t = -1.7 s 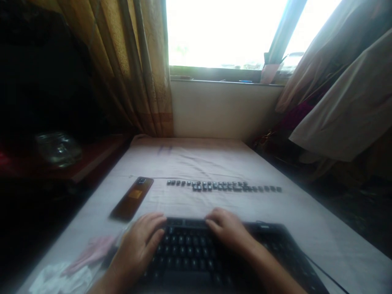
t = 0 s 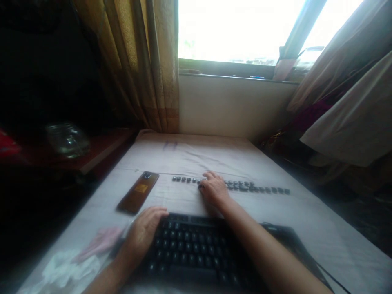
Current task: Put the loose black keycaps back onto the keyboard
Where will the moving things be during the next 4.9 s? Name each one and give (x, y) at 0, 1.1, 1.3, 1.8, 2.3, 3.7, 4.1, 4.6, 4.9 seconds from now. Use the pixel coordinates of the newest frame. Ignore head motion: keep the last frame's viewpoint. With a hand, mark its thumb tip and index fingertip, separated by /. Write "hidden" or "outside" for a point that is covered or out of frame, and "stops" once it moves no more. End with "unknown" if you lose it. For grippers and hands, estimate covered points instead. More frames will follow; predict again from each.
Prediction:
black keycap: (200, 186) (186, 227) (184, 229) (184, 229) (192, 221) (185, 227) stops
left hand: (158, 215)/(168, 218) (184, 235)/(182, 228) (181, 235)/(181, 229) (179, 235)/(183, 228) (171, 227)/(176, 221) (177, 241)/(186, 231) (178, 240)/(185, 232) (177, 240)/(185, 231) (175, 238)/(184, 231)
right hand: (202, 187)/(200, 188) (194, 229)/(189, 234) (191, 231)/(187, 236) (189, 234)/(186, 230) (196, 226)/(194, 224) (189, 227)/(184, 229) (188, 228)/(185, 232) (192, 226)/(187, 230) (197, 223)/(193, 226)

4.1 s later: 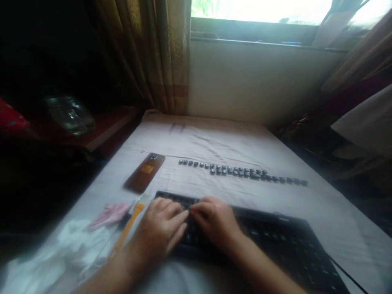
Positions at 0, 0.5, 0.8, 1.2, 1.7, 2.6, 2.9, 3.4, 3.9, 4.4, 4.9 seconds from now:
black keycap: (212, 171) (212, 171) (212, 171) (212, 171) (212, 171) (210, 177) (210, 178) (210, 183) (197, 208) stops
left hand: (183, 221)/(191, 214) (182, 221)/(190, 213) (180, 220)/(189, 213) (170, 204)/(175, 195) (166, 198)/(172, 195) (167, 199)/(172, 197) (167, 198)/(173, 197) (167, 199)/(173, 197) (168, 202)/(173, 197) (186, 228)/(196, 216) (191, 230)/(199, 214)
right hand: (194, 210)/(190, 213) (198, 209)/(192, 213) (203, 207)/(198, 209) (211, 201)/(206, 204) (223, 177)/(218, 177) (211, 178)/(210, 180) (212, 180)/(210, 179) (213, 187)/(210, 184) (202, 214)/(197, 211) (201, 205)/(197, 208) (201, 205)/(197, 207)

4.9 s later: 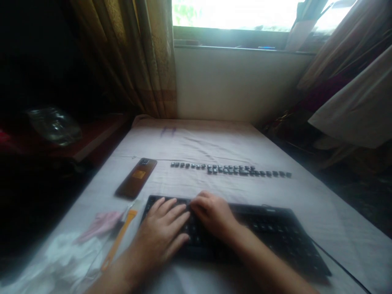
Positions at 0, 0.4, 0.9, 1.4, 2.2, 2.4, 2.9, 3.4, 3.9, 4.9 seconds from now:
black keycap: (189, 207) (188, 206) (189, 205) (194, 216) (196, 229) (201, 216) (209, 218) (192, 208) stops
left hand: (184, 231)/(191, 215) (181, 230)/(189, 211) (182, 230)/(189, 210) (186, 225)/(194, 212) (192, 236)/(199, 237) (186, 220)/(189, 218) (187, 212)/(190, 210) (186, 212)/(190, 210) (185, 213)/(188, 211) (185, 212)/(191, 209)
right hand: (193, 206)/(189, 208) (191, 210)/(187, 204) (193, 209)/(187, 204) (191, 222)/(197, 215) (194, 235)/(195, 222) (202, 222)/(201, 221) (212, 221)/(206, 223) (201, 220)/(194, 213) (198, 217)/(192, 213) (199, 216)/(193, 211)

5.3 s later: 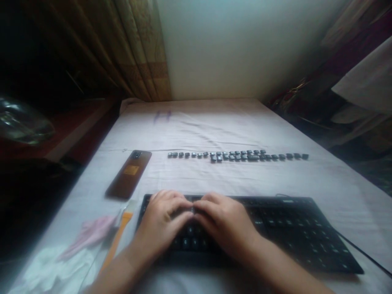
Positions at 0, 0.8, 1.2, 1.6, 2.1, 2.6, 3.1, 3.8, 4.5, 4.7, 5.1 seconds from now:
black keycap: (192, 209) (192, 208) (192, 208) (192, 209) (192, 210) (191, 207) (191, 208) (194, 205) (194, 206) (194, 211) (191, 221)
left hand: (189, 211)/(193, 209) (187, 210)/(195, 208) (186, 211)/(197, 204) (178, 221)/(193, 213) (180, 221)/(192, 213) (176, 220)/(190, 211) (176, 219)/(190, 212) (173, 219)/(187, 209) (177, 219)/(188, 207) (180, 225)/(191, 209) (183, 226)/(189, 219)
right hand: (197, 212)/(193, 209) (197, 208)/(194, 209) (197, 210)/(195, 211) (197, 210)/(193, 210) (197, 209)/(194, 214) (196, 209)/(192, 209) (196, 211)/(194, 211) (199, 206)/(198, 211) (200, 208)/(195, 212) (198, 214)/(195, 217) (195, 227)/(190, 223)

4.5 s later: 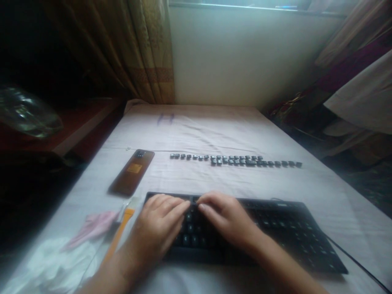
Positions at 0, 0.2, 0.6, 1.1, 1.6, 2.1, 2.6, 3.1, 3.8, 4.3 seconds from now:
black keycap: (196, 204) (196, 209) (193, 217) (193, 215) (200, 206) (193, 209) stops
left hand: (179, 215)/(190, 205) (183, 220)/(194, 206) (186, 221)/(191, 216) (187, 220)/(190, 216) (174, 209)/(179, 207) (186, 222)/(193, 212) stops
right hand: (201, 206)/(197, 210) (200, 211)/(197, 214) (197, 222)/(192, 219) (197, 222)/(193, 219) (205, 208)/(201, 206) (199, 211)/(194, 209) (199, 210)/(193, 208) (198, 211)/(194, 209) (203, 212)/(196, 214) (204, 212)/(196, 211)

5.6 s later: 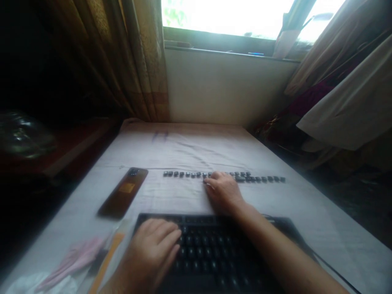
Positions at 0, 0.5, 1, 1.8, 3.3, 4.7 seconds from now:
black keycap: (206, 182) (205, 179) (206, 189) (186, 237) (194, 230) (193, 230)
left hand: (173, 239)/(183, 234) (171, 239)/(182, 234) (173, 239)/(183, 233) (180, 244)/(184, 237) (183, 251)/(193, 235) (188, 248)/(193, 235)
right hand: (208, 184)/(206, 183) (208, 182)/(207, 182) (210, 188)/(207, 191) (192, 246)/(186, 240) (200, 233)/(194, 229) (199, 231)/(194, 233)

